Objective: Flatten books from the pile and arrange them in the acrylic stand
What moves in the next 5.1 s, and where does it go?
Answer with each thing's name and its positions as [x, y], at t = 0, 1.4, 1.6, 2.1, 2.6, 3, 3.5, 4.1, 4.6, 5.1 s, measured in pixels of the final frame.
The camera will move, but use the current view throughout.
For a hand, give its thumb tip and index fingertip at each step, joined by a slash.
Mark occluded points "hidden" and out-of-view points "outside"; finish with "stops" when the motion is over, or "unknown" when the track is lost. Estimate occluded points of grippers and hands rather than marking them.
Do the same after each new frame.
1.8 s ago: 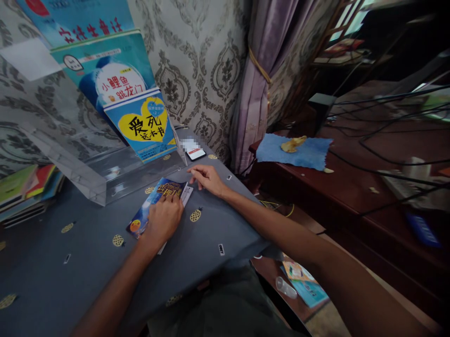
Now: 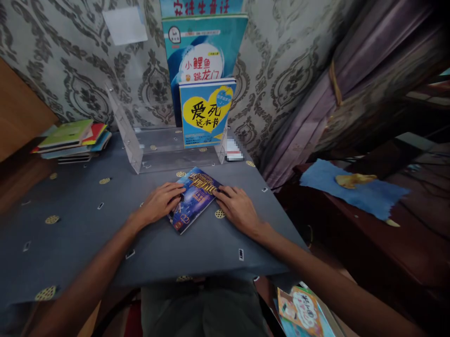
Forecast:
dark blue-purple book with gold title: [193, 198] [194, 191] [195, 192] [195, 192] [194, 192] [192, 193] [191, 194] [194, 190] [192, 178] [192, 169]
left hand: [180, 197]/[187, 191] [205, 220]/[207, 210] [205, 219]/[207, 210] [203, 220]/[209, 212] [178, 197]/[184, 193] [179, 197]/[184, 193] [178, 191]/[180, 182] [180, 184]/[180, 176] [178, 180]/[179, 172] [177, 173]/[176, 164]
right hand: [217, 199]/[211, 192] [220, 200]/[209, 199] [223, 205]/[212, 204] [220, 222]/[208, 220] [177, 255]/[166, 240] [198, 236]/[189, 218] [200, 204]/[196, 190] [204, 192]/[208, 175] [214, 185]/[211, 177] [210, 173]/[207, 160]

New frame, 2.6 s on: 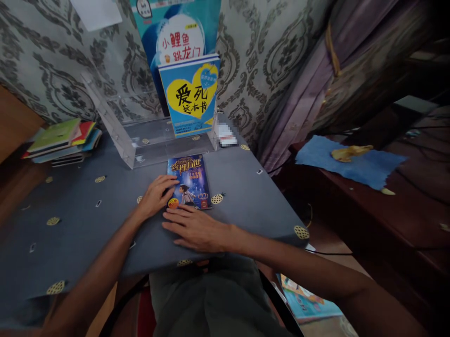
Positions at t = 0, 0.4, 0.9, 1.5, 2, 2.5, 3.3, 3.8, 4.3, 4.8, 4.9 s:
dark blue-purple book with gold title: [188, 181] [187, 182] [187, 183] [189, 179] [184, 166] [184, 157] [195, 114] [197, 125] [197, 128] stops
left hand: [174, 186]/[180, 183] [174, 187]/[180, 183] [173, 181]/[175, 172] [172, 173]/[173, 166] [170, 170]/[171, 162] [169, 163]/[168, 154] [175, 127]/[172, 115] [181, 135]/[179, 127] [179, 131]/[174, 116] stops
right hand: [176, 241]/[164, 229] [196, 222]/[185, 206] [197, 192]/[192, 179] [199, 180]/[202, 162] [207, 171]/[203, 163] [203, 160]/[199, 147] [211, 121]/[209, 108] [215, 127]/[210, 115] [218, 128]/[213, 115] stops

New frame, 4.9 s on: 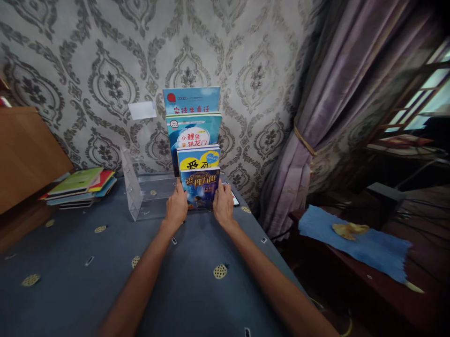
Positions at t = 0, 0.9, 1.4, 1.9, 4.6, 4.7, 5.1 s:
right hand: [217, 190]/[215, 178] [218, 194]/[217, 179] [213, 194]/[217, 179] [215, 191]/[220, 178] [174, 231]/[178, 243] [173, 231]/[179, 243] [173, 228]/[179, 240]

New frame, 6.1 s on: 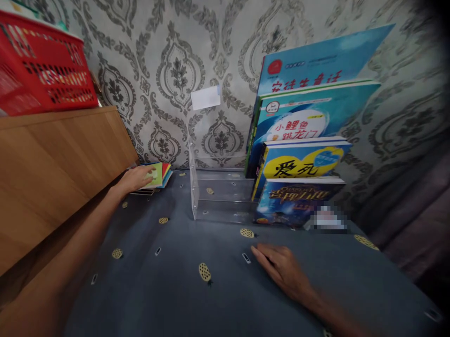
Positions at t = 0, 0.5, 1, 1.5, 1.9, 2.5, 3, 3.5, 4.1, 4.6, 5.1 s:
lime green book: [149, 175] [146, 173] [142, 177] [152, 211] [161, 242] [171, 262] [233, 325] outside outside outside [330, 334]
left hand: [151, 177]/[154, 170] [146, 175]/[144, 175] [145, 181]/[144, 180] [155, 224]/[160, 211] [164, 230]/[161, 230] [158, 216]/[157, 213] [177, 243]/[167, 240] [213, 272]/[203, 259] [252, 278]/[249, 270] [258, 276]/[253, 271] [251, 283]/[264, 268]
right hand: [254, 249]/[259, 266] [252, 250]/[258, 267] [250, 249]/[258, 268] [249, 249]/[259, 268] [248, 249]/[259, 268] [249, 247]/[262, 266] [254, 241]/[261, 262] [278, 243]/[275, 250] [261, 292]/[253, 280] [300, 286]/[288, 273] [318, 285]/[304, 272]

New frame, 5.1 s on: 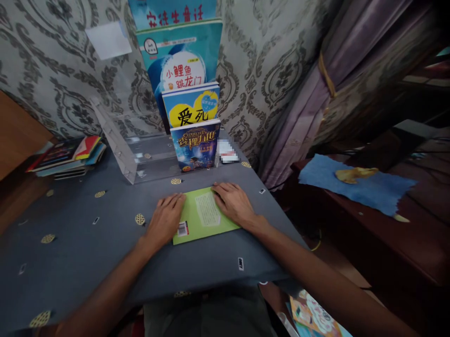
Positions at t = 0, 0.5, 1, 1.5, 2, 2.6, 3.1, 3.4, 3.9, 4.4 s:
lime green book: [203, 213] [204, 214] [207, 211] [213, 214] stops
left hand: [175, 210]/[186, 198] [173, 209]/[179, 201] [187, 237]/[192, 209] [184, 207]/[203, 200] [186, 207]/[200, 199] [184, 204]/[195, 193] [184, 204]/[194, 193] [183, 203]/[194, 193] [196, 208]/[195, 193] [191, 205]/[190, 190]
right hand: [215, 195]/[210, 191] [215, 195]/[210, 192] [218, 195]/[215, 194] [240, 223]/[240, 228] [217, 202]/[215, 204] [194, 197]/[187, 190] [192, 198]/[186, 187] [202, 190]/[197, 184] stops

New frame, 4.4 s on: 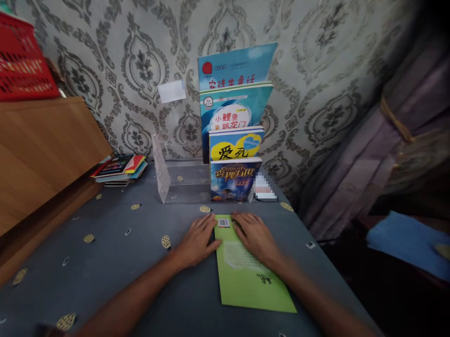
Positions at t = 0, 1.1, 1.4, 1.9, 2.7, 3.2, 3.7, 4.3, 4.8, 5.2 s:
left hand: [220, 240]/[220, 222] [218, 227]/[229, 223] [221, 229]/[233, 223] [232, 229]/[240, 228] [232, 227]/[249, 225] [248, 236]/[253, 227] [248, 237]/[253, 227] [246, 235]/[253, 228] stops
right hand: [236, 223]/[228, 218] [247, 225]/[238, 217] [252, 222]/[241, 214] [259, 219]/[248, 212] [259, 220]/[248, 212] [255, 224]/[248, 214] [257, 226]/[248, 218] [262, 242]/[250, 229] [278, 277]/[261, 258] [294, 311]/[273, 289]

